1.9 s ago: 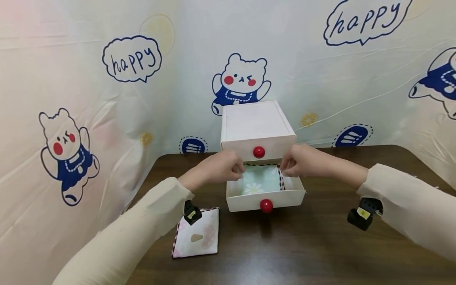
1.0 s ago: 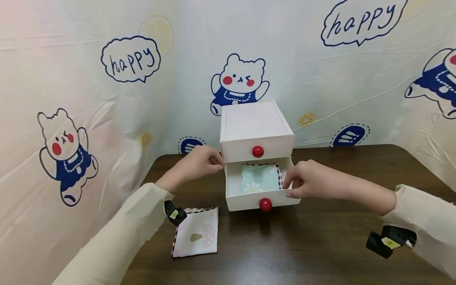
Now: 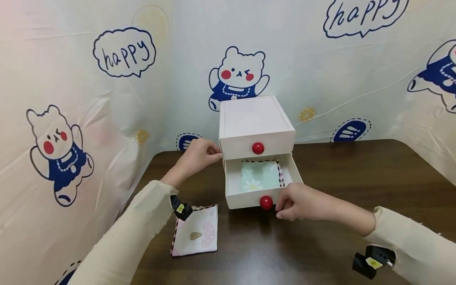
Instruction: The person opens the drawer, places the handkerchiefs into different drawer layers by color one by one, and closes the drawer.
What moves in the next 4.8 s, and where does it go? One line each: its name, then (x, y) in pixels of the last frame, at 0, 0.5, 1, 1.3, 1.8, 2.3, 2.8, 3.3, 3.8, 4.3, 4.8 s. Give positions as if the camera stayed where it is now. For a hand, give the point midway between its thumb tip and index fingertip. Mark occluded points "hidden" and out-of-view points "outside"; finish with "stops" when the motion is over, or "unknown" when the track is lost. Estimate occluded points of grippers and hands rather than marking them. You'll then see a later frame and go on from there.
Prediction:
white drawer with red knob: (264, 192) (264, 192) (262, 189) (261, 185) (261, 181) (260, 178) (259, 175) (258, 172) (257, 169) stops
right hand: (271, 216) (268, 217) (265, 214) (263, 208) (263, 202) (262, 197) (260, 192) (258, 189) (257, 184) (256, 180) (257, 178)

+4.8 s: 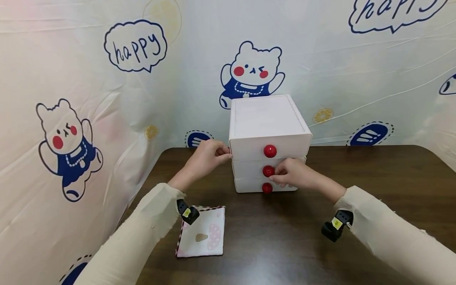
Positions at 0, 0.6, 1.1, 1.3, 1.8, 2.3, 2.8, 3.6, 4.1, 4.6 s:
right hand: (268, 182) (267, 184) (269, 190) (269, 193) (267, 197) (265, 197) (264, 195) stops

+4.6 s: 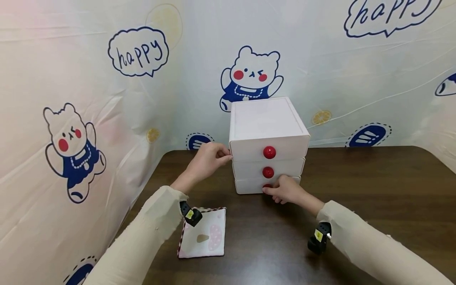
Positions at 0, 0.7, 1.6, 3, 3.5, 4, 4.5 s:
white drawer with red knob: (267, 186) (269, 192) (270, 198) (270, 202) stops
right hand: (262, 195) (263, 204) (266, 216) (266, 226) (267, 231) stops

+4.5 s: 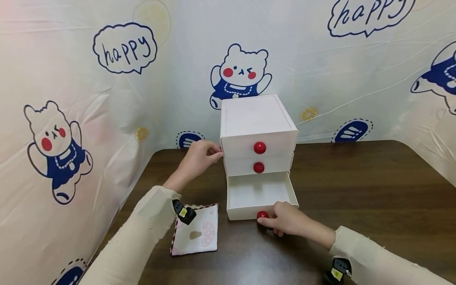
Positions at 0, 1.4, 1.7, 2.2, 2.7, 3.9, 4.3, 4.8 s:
left hand: (216, 155) (202, 170) (195, 178) (187, 188) (180, 197) (173, 220) stops
right hand: (260, 226) (234, 225) (224, 228) (208, 232) (200, 236) (209, 234) stops

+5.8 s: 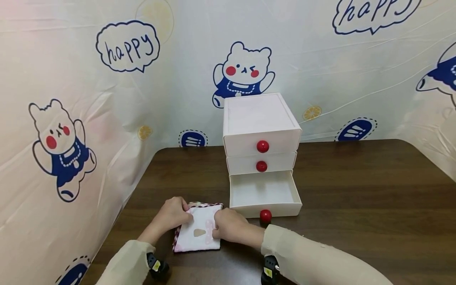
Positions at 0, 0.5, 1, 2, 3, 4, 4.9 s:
pink and white folded handkerchief: (199, 228) (197, 223) (192, 217) (207, 202) (231, 197) (251, 194) (269, 191)
left hand: (180, 216) (177, 209) (173, 201) (185, 187) (207, 182) (226, 181) (243, 180)
right hand: (214, 233) (213, 230) (210, 224) (225, 210) (247, 202) (266, 193) (282, 188)

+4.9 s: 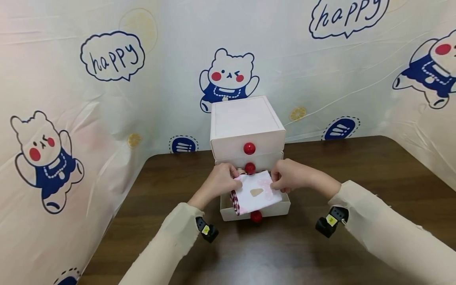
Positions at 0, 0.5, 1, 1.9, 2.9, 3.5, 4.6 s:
left hand: (232, 182) (236, 184) (237, 187) (236, 195) (238, 194) (233, 194) (224, 188)
right hand: (269, 188) (271, 187) (270, 185) (267, 188) (261, 189) (260, 194) (259, 189)

